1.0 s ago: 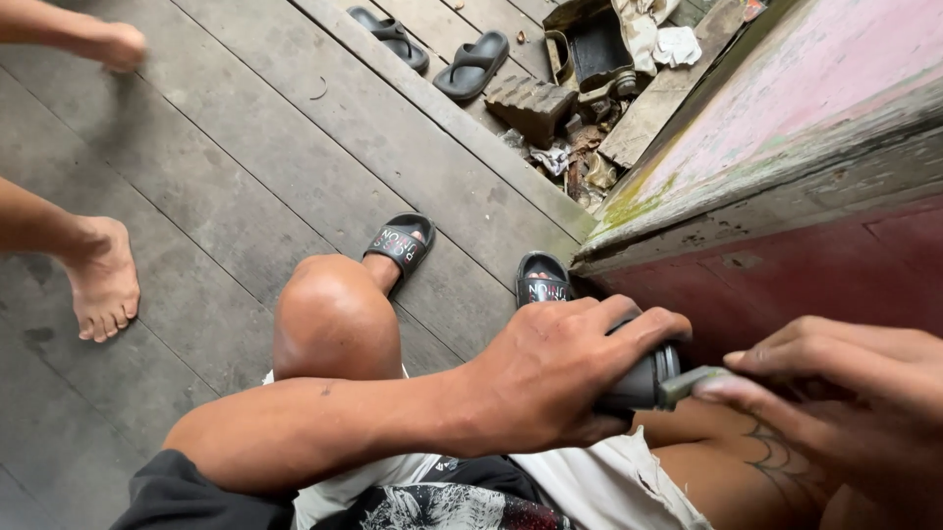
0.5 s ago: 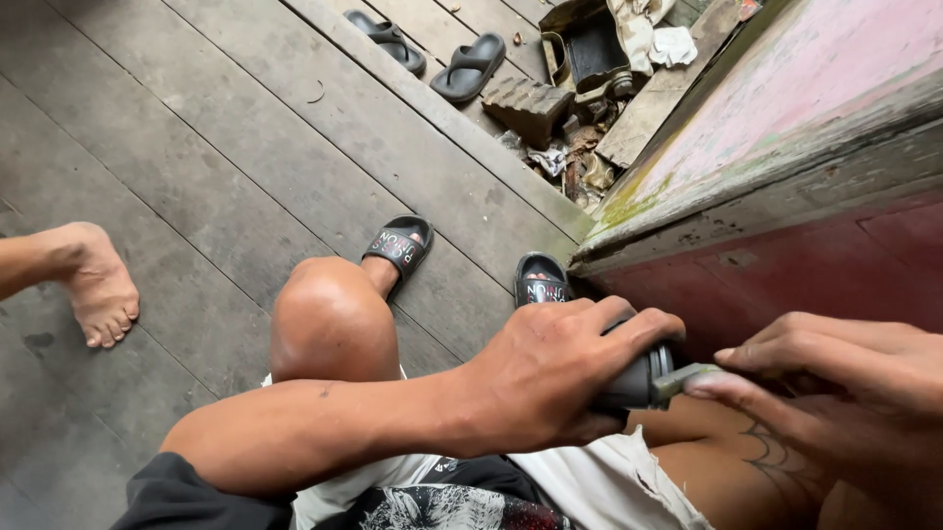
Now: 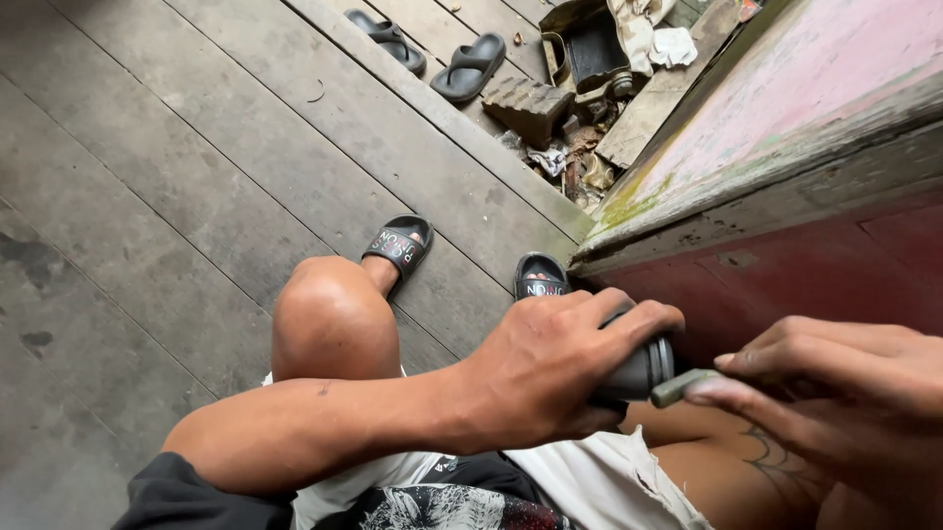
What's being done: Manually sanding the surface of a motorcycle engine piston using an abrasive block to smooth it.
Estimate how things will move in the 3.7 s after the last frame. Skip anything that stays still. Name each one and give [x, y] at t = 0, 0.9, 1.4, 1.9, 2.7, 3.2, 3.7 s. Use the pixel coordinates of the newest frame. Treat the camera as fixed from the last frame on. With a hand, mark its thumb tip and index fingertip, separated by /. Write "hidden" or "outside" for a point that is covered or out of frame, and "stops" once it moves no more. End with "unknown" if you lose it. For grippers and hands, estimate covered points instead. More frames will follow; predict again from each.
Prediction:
gray-green abrasive block: [685, 386] [661, 414] [667, 411] [674, 396] [690, 369] [685, 378] [685, 377]
left hand: [629, 418]/[671, 325] [637, 415]/[672, 329] [628, 413]/[676, 338] [633, 403]/[675, 325] [620, 404]/[675, 324] stops
right hand: [673, 406]/[727, 398] [662, 415]/[707, 393] [660, 419]/[707, 400] [667, 413]/[709, 397] [684, 382]/[728, 374] stops

